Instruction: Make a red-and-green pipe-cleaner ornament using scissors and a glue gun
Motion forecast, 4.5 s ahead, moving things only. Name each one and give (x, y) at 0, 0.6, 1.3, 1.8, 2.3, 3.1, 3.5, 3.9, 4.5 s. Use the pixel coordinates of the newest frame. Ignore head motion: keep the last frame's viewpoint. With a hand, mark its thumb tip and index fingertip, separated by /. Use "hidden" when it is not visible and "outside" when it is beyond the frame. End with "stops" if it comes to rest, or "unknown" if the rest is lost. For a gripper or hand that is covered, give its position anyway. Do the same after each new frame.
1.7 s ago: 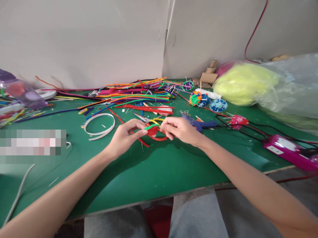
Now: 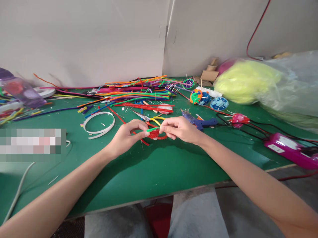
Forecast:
red-and-green pipe-cleaner ornament: (154, 133) (155, 132) (155, 133) (155, 134) (155, 134) (155, 134) (155, 134) (158, 141) (158, 141)
left hand: (151, 133)/(147, 135) (151, 132)/(147, 135) (150, 133)/(146, 135) (151, 134)/(147, 136) (151, 134)/(147, 136) (151, 133)/(147, 136) (151, 134)/(147, 136) (155, 140)/(151, 142) (155, 140)/(151, 142)
right hand: (160, 128)/(161, 134) (161, 127)/(165, 130) (161, 128)/(165, 132) (161, 129)/(164, 133) (161, 130)/(164, 133) (163, 124)/(164, 130) (167, 118)/(166, 120) (160, 133)/(161, 135) (160, 129)/(159, 138)

